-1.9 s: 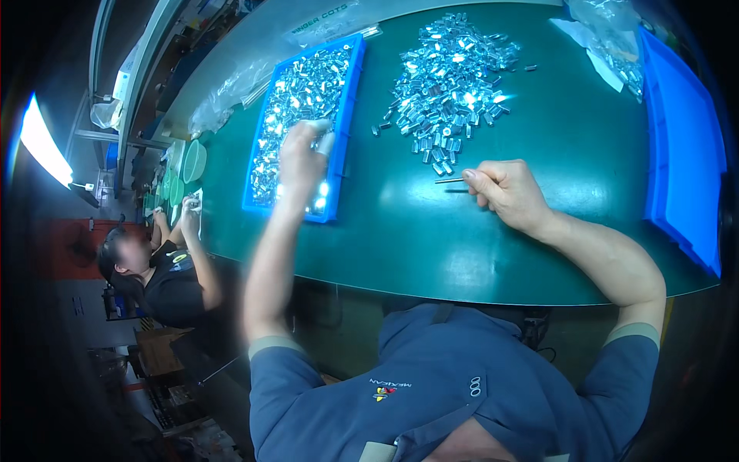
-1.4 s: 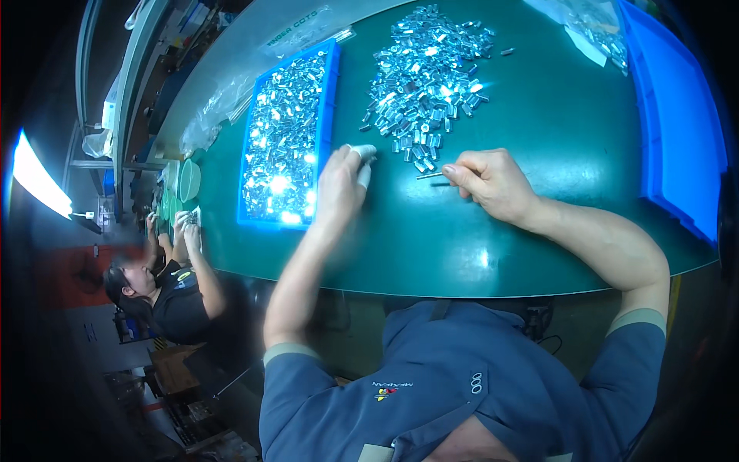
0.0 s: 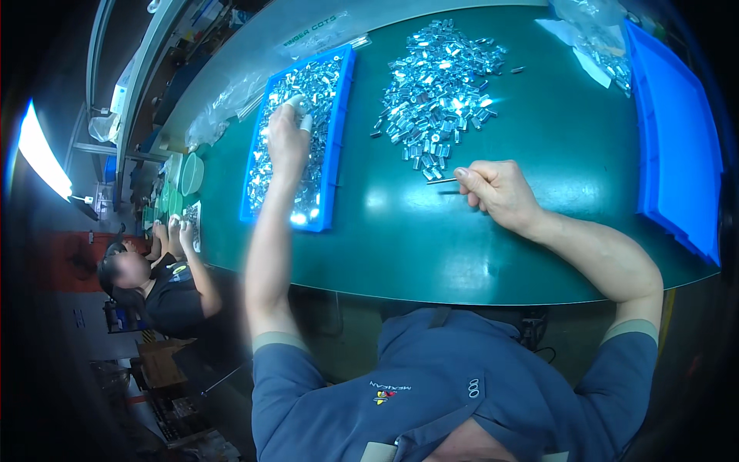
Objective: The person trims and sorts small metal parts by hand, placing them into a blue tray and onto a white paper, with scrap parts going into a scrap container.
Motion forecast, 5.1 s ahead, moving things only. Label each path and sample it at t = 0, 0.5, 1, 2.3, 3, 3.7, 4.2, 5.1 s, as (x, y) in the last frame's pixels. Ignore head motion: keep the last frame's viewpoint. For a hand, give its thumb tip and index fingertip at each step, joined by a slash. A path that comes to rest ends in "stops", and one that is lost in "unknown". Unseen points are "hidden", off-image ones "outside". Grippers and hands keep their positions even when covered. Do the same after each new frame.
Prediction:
left hand: (309, 117)/(303, 99) (383, 151)/(382, 140) (417, 171)/(416, 161) (286, 114)/(281, 107) (398, 165)/(395, 152) (431, 191)/(431, 177) (414, 172)/(415, 162) (384, 134)/(379, 124)

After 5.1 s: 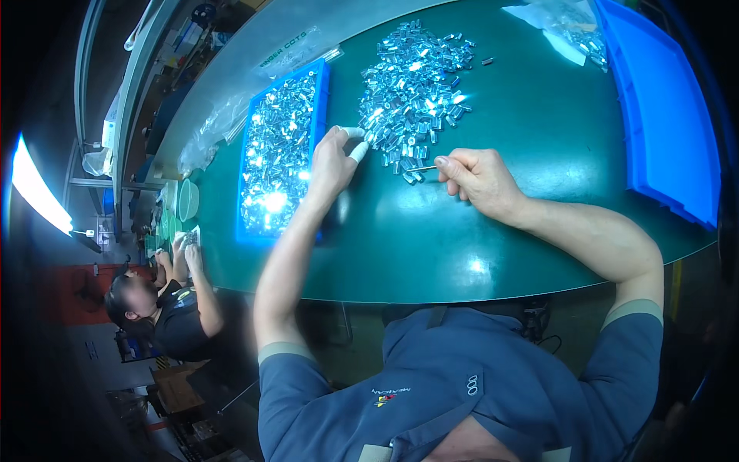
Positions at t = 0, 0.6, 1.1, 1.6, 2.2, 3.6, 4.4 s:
thin metal rod: (424, 169) (420, 166) hidden hidden (418, 181) (415, 194) (432, 193)
left hand: (365, 143)/(359, 133) (395, 183)/(390, 174) (397, 198)/(396, 191) (412, 200)/(407, 188) (417, 204)/(413, 195) (416, 211)/(412, 201) (266, 179)/(259, 175)
right hand: (438, 160)/(444, 183) (437, 163)/(439, 179) (409, 185)/(420, 196) (408, 183)/(427, 192) (422, 193)/(435, 197) (423, 193)/(435, 195) (441, 177)/(455, 188)

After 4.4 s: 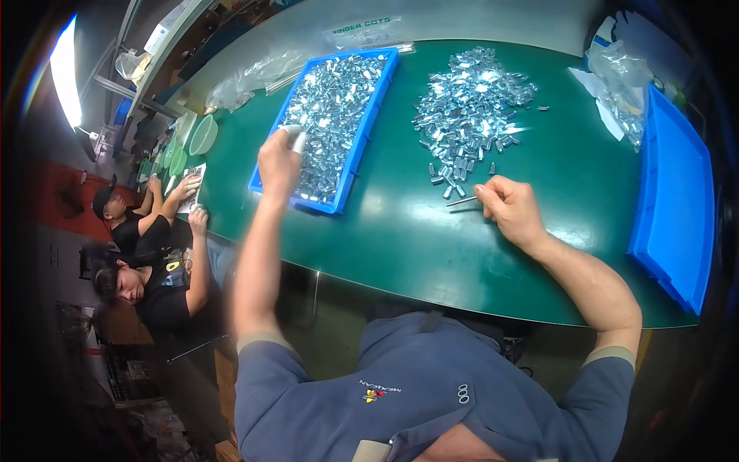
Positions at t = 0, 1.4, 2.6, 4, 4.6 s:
thin metal rod: (463, 201) (467, 188) (470, 187) (474, 183) (482, 192)
left hand: (305, 137)/(299, 130) (443, 194)/(442, 185) (427, 179)/(423, 170) (447, 193)/(449, 182) (463, 206)/(459, 199)
right hand: (476, 189)/(483, 204) (484, 177)/(485, 192) (487, 180)/(487, 202) (489, 180)/(486, 190) (494, 183)/(495, 194)

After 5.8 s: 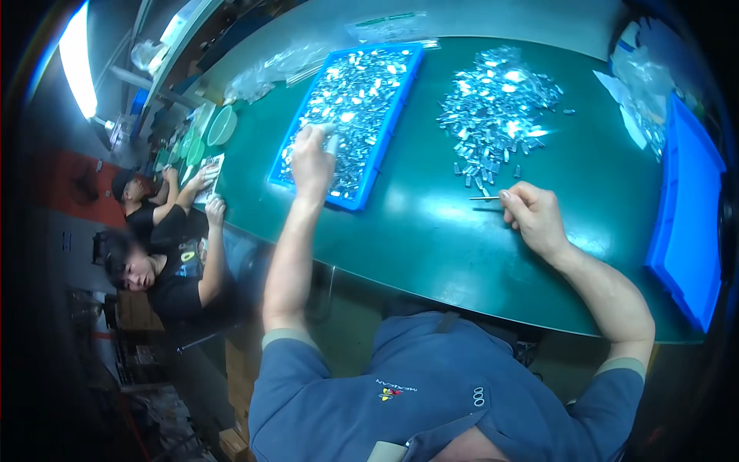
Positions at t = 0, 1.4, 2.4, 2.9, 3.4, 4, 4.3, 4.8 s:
small shiny metal sleeve: hidden hidden hidden hidden (456, 197) (462, 204) (473, 206) (466, 203)
left hand: (336, 138)/(333, 129) (472, 219)/(470, 206) (399, 172)/(396, 162) (365, 151)/(361, 141) (453, 206)/(458, 186) (458, 209)/(457, 199) (470, 212)/(467, 203) (462, 210)/(463, 201)
right hand: (501, 193)/(502, 208) (483, 213)/(495, 222) (495, 196)/(499, 207) (495, 196)/(498, 206) (493, 195)/(495, 202) (493, 194)/(495, 203) (496, 198)/(502, 214) (496, 200)/(497, 214)

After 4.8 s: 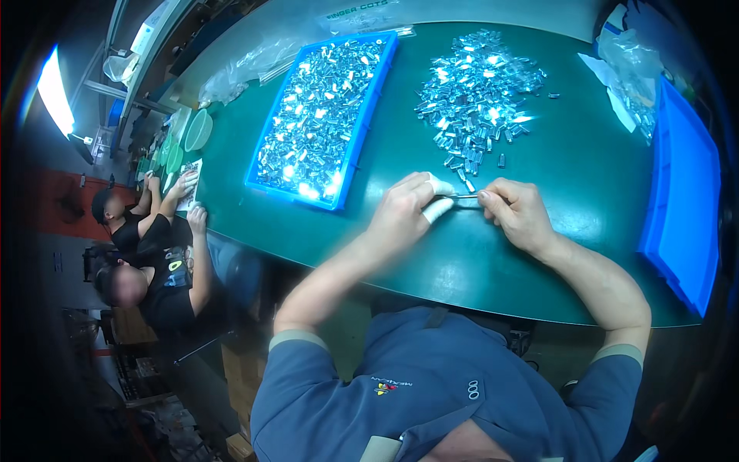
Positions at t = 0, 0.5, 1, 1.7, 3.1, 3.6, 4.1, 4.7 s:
thin metal rod: (465, 196) (463, 190) (459, 198) (466, 179) (468, 189) (453, 254) (452, 247) (464, 187)
small bunch of metal sleeves: hidden hidden hidden hidden hidden (467, 165) (466, 142) (426, 157)
left hand: (447, 204)/(447, 194) (329, 134)/(323, 126) (431, 171)/(435, 154) (434, 183)/(437, 173) (314, 155)/(313, 147) (443, 181)/(449, 164) (471, 176)/(480, 164) (449, 199)/(441, 184)
right hand: (482, 192)/(484, 206) (483, 189)/(485, 202) (478, 197)/(483, 208) (485, 180)/(483, 187) (486, 182)/(488, 206) (465, 246)/(482, 248) (462, 242)/(475, 244) (481, 183)/(479, 196)

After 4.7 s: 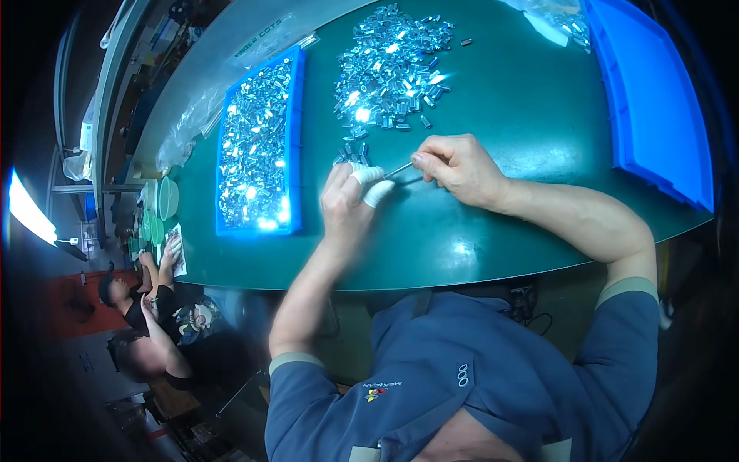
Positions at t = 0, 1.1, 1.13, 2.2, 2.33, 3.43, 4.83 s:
thin metal rod: (400, 170) (400, 173) (400, 173) (387, 136) (387, 133) hidden (428, 204)
left hand: (392, 185)/(378, 174) (282, 170)/(272, 167) (271, 169)/(261, 167) (370, 186)/(364, 174) (367, 185)/(361, 174) (388, 173)/(386, 164) (411, 208)/(412, 198)
right hand: (414, 159)/(420, 172) (414, 162)/(432, 184) (415, 163)/(431, 184) (402, 126)/(407, 145) (398, 125)/(403, 141) (409, 170)/(418, 171) (434, 206)/(436, 204)

